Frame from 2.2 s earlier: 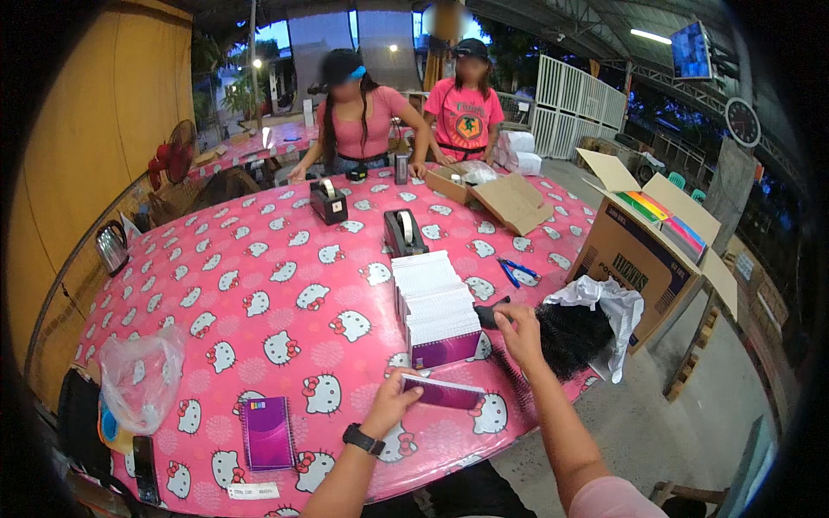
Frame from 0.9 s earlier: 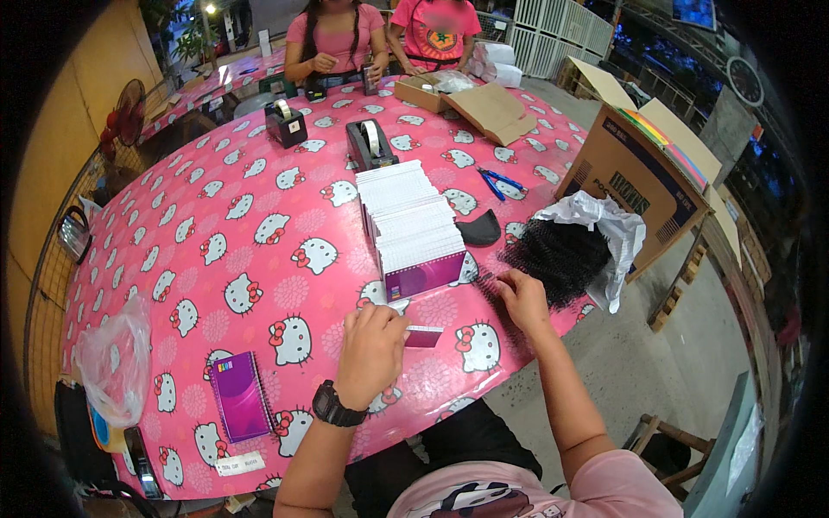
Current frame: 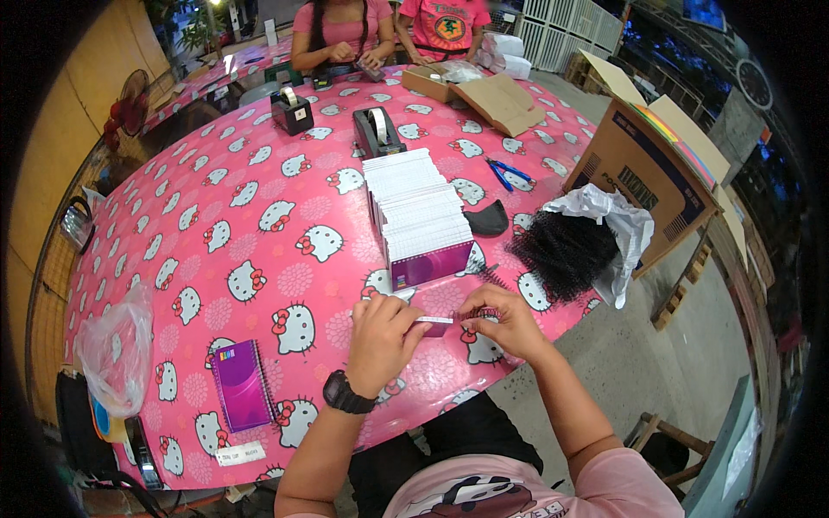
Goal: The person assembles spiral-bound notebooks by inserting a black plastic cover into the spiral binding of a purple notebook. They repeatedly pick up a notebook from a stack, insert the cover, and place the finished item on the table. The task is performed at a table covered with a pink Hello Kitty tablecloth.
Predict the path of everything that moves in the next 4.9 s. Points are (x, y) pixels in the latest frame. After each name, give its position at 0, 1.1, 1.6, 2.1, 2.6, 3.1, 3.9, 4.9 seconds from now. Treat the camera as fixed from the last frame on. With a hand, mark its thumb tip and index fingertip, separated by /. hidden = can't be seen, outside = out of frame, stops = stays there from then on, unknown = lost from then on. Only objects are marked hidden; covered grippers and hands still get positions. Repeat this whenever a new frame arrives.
black curved rubber pad: (488, 221) (486, 222) (482, 215) (476, 299) (468, 316) (467, 349) (472, 349) (447, 317)
purple notebook: (408, 325) (403, 329) (405, 334) (413, 345) (419, 351) (427, 355) (425, 355) (420, 342)
black spiral coil: (486, 312) (476, 336) (480, 349) (478, 368) (492, 377) (481, 372) (459, 365) (427, 338)
left hand: (426, 326)/(419, 318) (449, 347)/(449, 331) (447, 350)/(445, 332) (442, 353)/(429, 335) (438, 361)/(425, 342) (436, 359)/(422, 342) (434, 362)/(424, 337) (418, 346)/(395, 321)
right hand: (470, 325)/(463, 311) (484, 216)/(496, 192) (475, 223)/(486, 204) (486, 319)/(474, 293) (467, 334)/(470, 303) (481, 357)/(451, 346) (475, 365)/(456, 344) (447, 335)/(433, 318)

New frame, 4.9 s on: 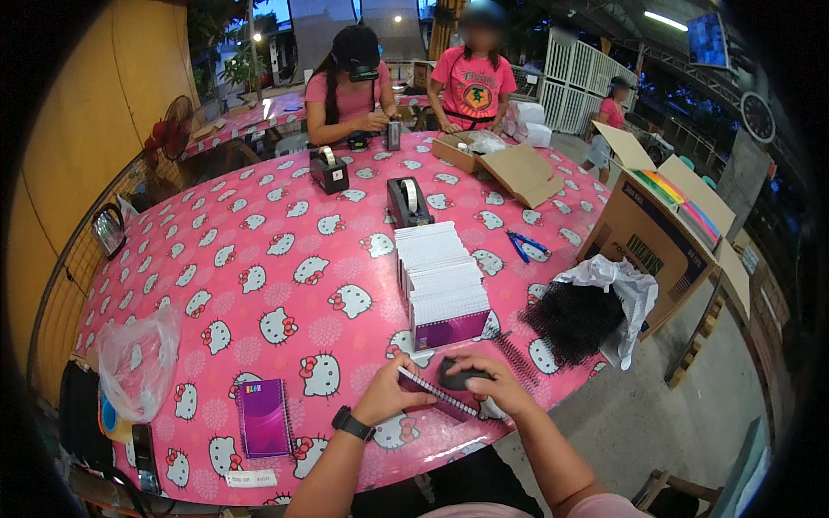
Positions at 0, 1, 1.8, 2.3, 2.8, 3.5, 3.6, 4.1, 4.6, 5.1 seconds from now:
black curved rubber pad: (462, 376) (476, 370) (483, 370) (483, 370) (483, 370) (469, 376) (455, 387) (427, 403) (486, 316) (450, 282)
purple notebook: (437, 396) (446, 395) (447, 427) (440, 431) (397, 437) (263, 413) stops
purple notebook: (451, 330) (451, 330) (451, 330) (451, 330) (451, 330) (451, 330) (451, 330) (448, 325) (409, 365) (428, 365)
black spiral coil: (443, 394) (453, 382) (443, 410) (434, 423) (397, 414) (288, 411) (280, 413) (240, 417) stops
left hand: (435, 400)/(415, 377) (441, 393)/(426, 372) (442, 421)/(434, 412) (444, 429)/(424, 415) (355, 432)/(337, 417) (273, 416)/(254, 405) (329, 387)/(319, 372) (446, 321)/(449, 311) (399, 362)/(404, 349) (426, 375)/(447, 352)
right hand: (461, 391)/(450, 376) (473, 385)/(475, 358) (442, 423)/(446, 404) (444, 431)/(442, 419) (427, 439)/(427, 396) (458, 403)/(466, 367) (448, 414)/(453, 376) (419, 432)/(422, 386) (461, 343)/(481, 311) (497, 322)/(502, 300)

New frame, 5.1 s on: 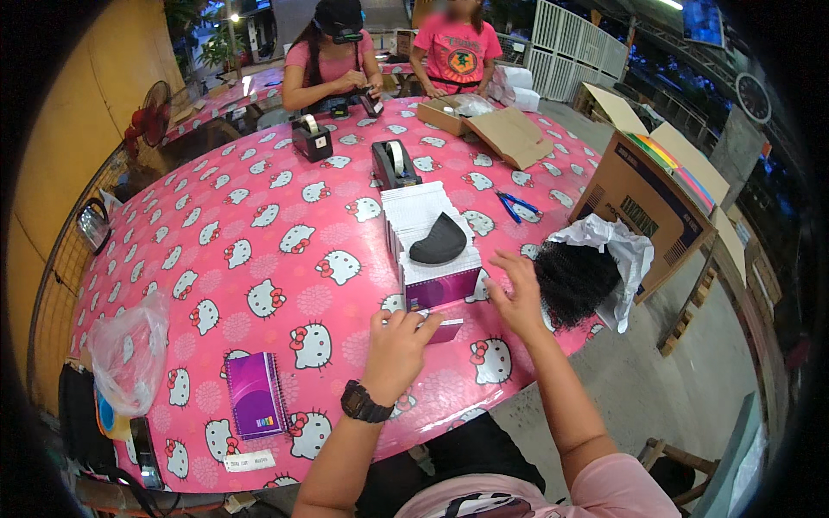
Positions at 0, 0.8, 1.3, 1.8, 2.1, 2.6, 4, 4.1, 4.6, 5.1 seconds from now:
black curved rubber pad: (439, 242) (439, 242) (439, 242) (439, 242) (439, 242) (439, 242) (488, 339) (486, 340) (478, 344) (467, 341)
purple notebook: (421, 329) (418, 336) (419, 338) (417, 342) (418, 342) (417, 348) (425, 348) (424, 348) (425, 353) (430, 355)
black spiral coil: hidden (512, 308) (492, 315) (483, 341) (484, 341) (489, 356) (490, 364) (490, 364) (487, 371) (471, 366)
left hand: (420, 340)/(440, 314) (438, 338)/(440, 323) (439, 338)/(440, 325) (438, 344)/(438, 337) (438, 344)/(438, 337) (454, 359)/(454, 341) (467, 363)/(465, 352) (466, 364)/(463, 352) (450, 363)/(437, 349) (447, 365)/(446, 323)
right hand: (490, 282)/(495, 259) (525, 301)/(527, 283) (480, 318)/(477, 296) (475, 342)/(467, 335) (471, 341)/(461, 336) (468, 353)/(457, 328) (508, 346)/(479, 334) (504, 348)/(477, 334) (499, 356)/(471, 349) (480, 347)/(461, 344)

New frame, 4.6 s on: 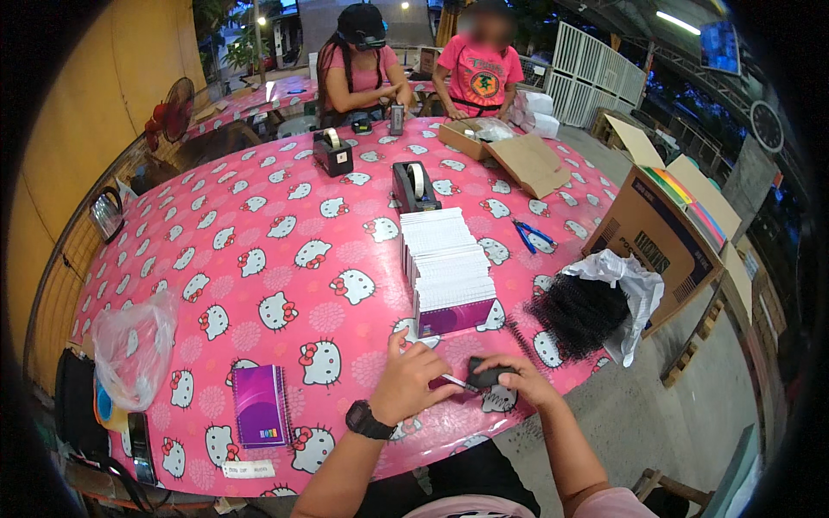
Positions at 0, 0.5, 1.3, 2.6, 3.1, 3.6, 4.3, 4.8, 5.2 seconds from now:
black curved rubber pad: (488, 374) (478, 371) (473, 371) (485, 361) (465, 351) stops
purple notebook: (434, 378) (439, 380) (447, 379) (460, 393) (454, 388) (455, 396) (455, 398) stops
black spiral coil: (494, 400) (479, 394) (473, 391) (472, 381) (470, 372) (474, 381) (474, 383) (475, 385) (480, 393)
left hand: (458, 390)/(447, 375) (455, 391)/(458, 351) (438, 383)/(427, 357) (448, 370)/(449, 356) (440, 356)/(444, 349) (448, 359)/(450, 350) stops
right hand: (507, 386)/(479, 377) (490, 377)/(471, 372) (479, 377)/(461, 365) (486, 376)/(485, 350) (453, 367)/(454, 348) (455, 360)/(456, 350) (452, 361)/(458, 352) (453, 359)/(461, 355) (456, 361)/(454, 352)

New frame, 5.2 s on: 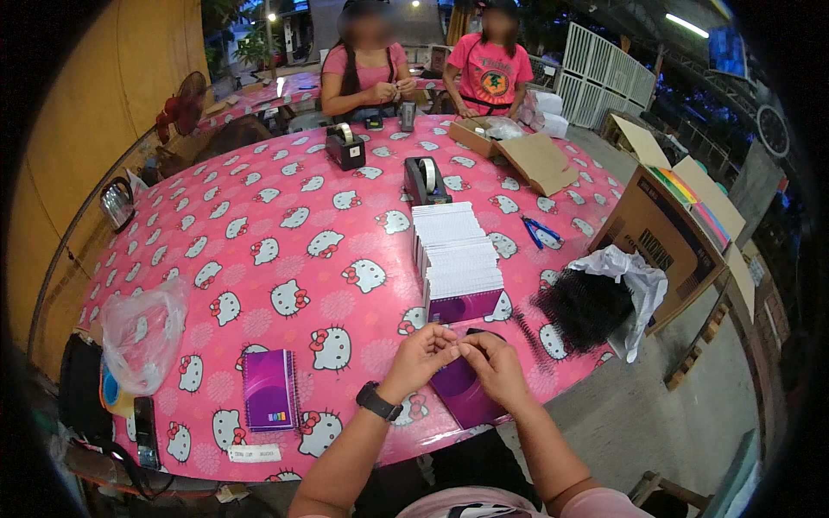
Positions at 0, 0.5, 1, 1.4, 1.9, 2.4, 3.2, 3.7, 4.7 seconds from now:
black curved rubber pad: (482, 337) (484, 359) (490, 356) (492, 355) (490, 356) (482, 358) (466, 236) (461, 245) (461, 245)
purple notebook: (465, 388) (238, 353) (271, 388) (269, 385) stops
purple notebook: (464, 307) (464, 307) (464, 307) (464, 307) (464, 307) (464, 307) (464, 307) (458, 311) (443, 364)
black spiral coil: (486, 379) (211, 336) (294, 388) (291, 388) (287, 391) stops
left hand: (454, 347)/(453, 341) (198, 373)/(195, 361) (278, 352)/(282, 344) (300, 394)/(263, 340) (292, 381)/(258, 341) (290, 389)/(262, 350) (329, 350)/(296, 310) (412, 329)/(412, 322) (449, 360)/(460, 347)
right hand: (463, 348)/(461, 340) (504, 358)/(503, 349) (482, 375)/(481, 369) (485, 378)/(483, 372) (490, 370)/(488, 357) (474, 393)/(479, 361) (466, 269)/(475, 243) (466, 302)/(468, 287) (468, 345)/(468, 339)

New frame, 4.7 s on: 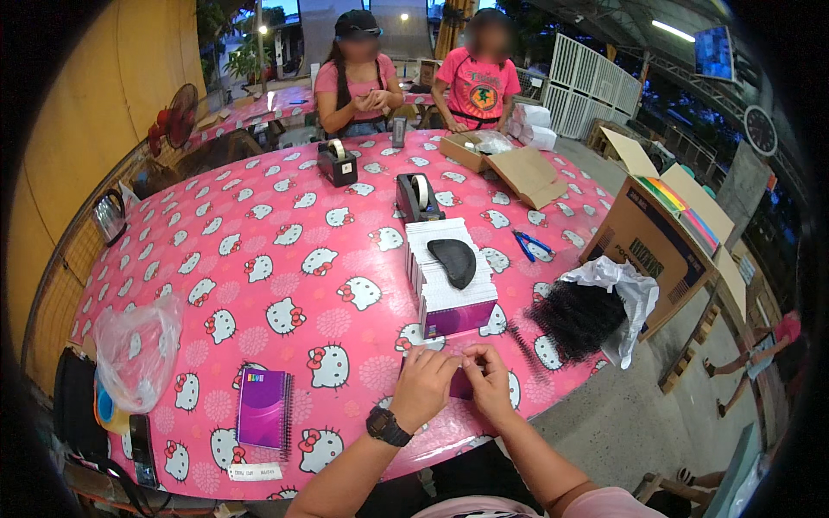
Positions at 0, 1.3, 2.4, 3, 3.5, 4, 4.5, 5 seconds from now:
black curved rubber pad: (455, 260) (455, 260) (455, 260) (455, 260) (455, 260) (451, 260) (498, 338) (494, 370)
black spiral coil: (523, 348) (503, 374) (503, 385) (502, 378) (503, 390) (499, 397) stops
left hand: (447, 374)/(457, 361) (456, 378)/(459, 367) (462, 385)/(462, 375) (465, 385)/(466, 373) (478, 396)/(480, 380) (475, 400)/(471, 385) (480, 402)/(477, 385) (473, 403)/(472, 388)
right hand: (466, 359)/(465, 352) (489, 370)/(481, 360) (484, 387)/(477, 377) (487, 390)/(483, 358) (489, 389)/(476, 368) (452, 268)/(451, 244) (511, 322)/(512, 310) (503, 375)/(505, 355)

